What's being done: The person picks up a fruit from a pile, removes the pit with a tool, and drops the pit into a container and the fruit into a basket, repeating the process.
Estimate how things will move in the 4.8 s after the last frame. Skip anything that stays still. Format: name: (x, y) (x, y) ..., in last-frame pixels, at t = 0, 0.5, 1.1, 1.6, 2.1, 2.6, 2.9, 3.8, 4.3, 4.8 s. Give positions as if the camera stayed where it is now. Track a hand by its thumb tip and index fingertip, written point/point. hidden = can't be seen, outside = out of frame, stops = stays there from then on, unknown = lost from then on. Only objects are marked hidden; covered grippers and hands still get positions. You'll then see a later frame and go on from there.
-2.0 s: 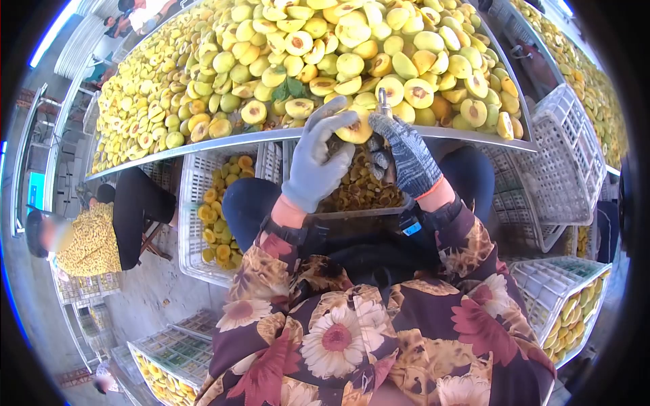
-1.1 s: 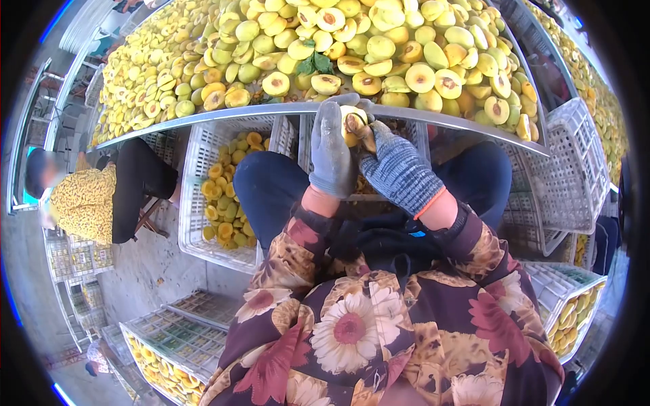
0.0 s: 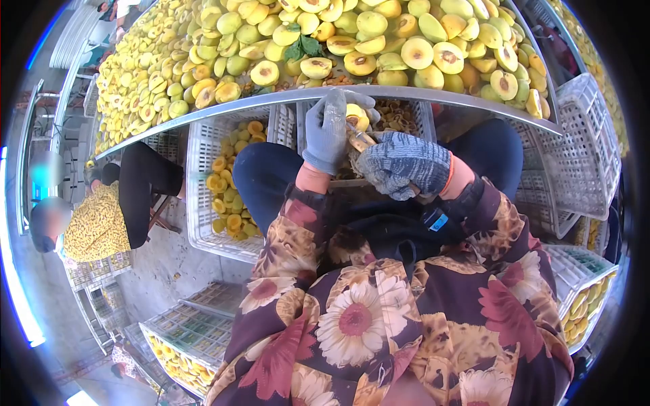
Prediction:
wooden-handled pitting tool: (359, 139) (393, 145) (384, 147) (389, 151) (402, 155) (389, 114) (388, 118) (365, 132) (362, 133) (363, 141)
yellow peach half: (355, 118) (277, 114) (354, 110) hidden hidden hidden hidden hidden hidden hidden
yellow peach half: (316, 67) (316, 67) (316, 67) (316, 67) (326, 68) (356, 80) (351, 114) (344, 120) (344, 123) (346, 128)
left hand: (336, 88)/(366, 105) (273, 107)/(275, 92) (321, 80)/(362, 92) (221, 125)/(217, 123) (333, 72)/(311, 56) (331, 66)/(357, 64) (320, 96)/(344, 85) (331, 108)/(344, 90) (329, 116)/(345, 99) (306, 103)/(360, 111)
right hand: (370, 171)/(359, 170) (389, 160)/(393, 142) (391, 166)/(394, 141) (395, 166)/(400, 150) (407, 170)/(412, 152) (388, 133)/(402, 105) (378, 138)/(393, 108) (363, 149)/(375, 125) (355, 157)/(362, 130) (359, 162)/(363, 149)

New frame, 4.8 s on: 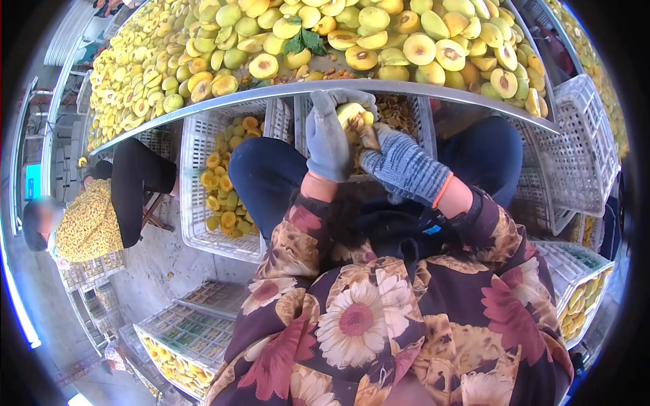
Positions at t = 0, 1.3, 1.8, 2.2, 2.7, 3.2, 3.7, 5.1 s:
wooden-handled pitting tool: (367, 135) (367, 144) (380, 131) (390, 121) (403, 100) (404, 93) (396, 116) (392, 149)
yellow peach half: (352, 120) (359, 126) (348, 130) (357, 119) (380, 77) (391, 80) (383, 78) hidden
left hand: (312, 93)/(365, 104) (320, 93)/(366, 110) (302, 100)/(352, 102) (343, 108)/(357, 99) (384, 53)/(371, 56) (405, 62)/(386, 62) (391, 61)/(383, 63) (285, 53)/(272, 65)
right hand: (362, 156)/(365, 143) (371, 169)/(380, 145) (407, 144)/(413, 131) (397, 142)/(393, 122) (408, 121)/(409, 97) (414, 106)/(414, 94) (407, 132)/(405, 127) (398, 161)/(399, 146)

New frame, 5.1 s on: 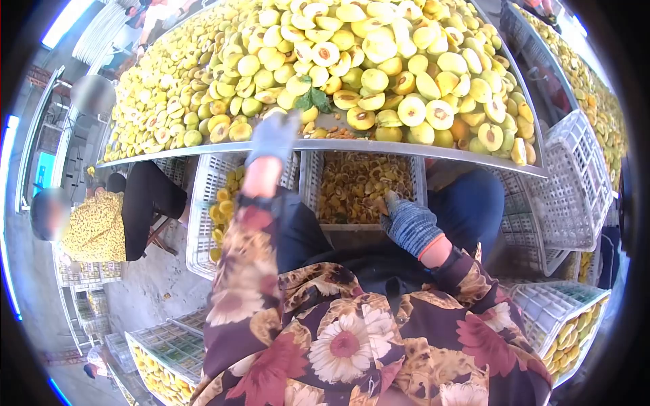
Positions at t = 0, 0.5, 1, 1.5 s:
wooden-handled pitting tool: (381, 203) (410, 188) (387, 147) (354, 174)
yellow peach half: (345, 98) (346, 92) (362, 153) (331, 171)
left hand: (294, 113)/(283, 121) (352, 94)/(336, 95) (342, 138)/(356, 139) (335, 162)/(334, 146)
right hand: (385, 214)/(388, 201) (411, 193)/(419, 187) (371, 157)/(371, 154) (353, 186)/(362, 172)

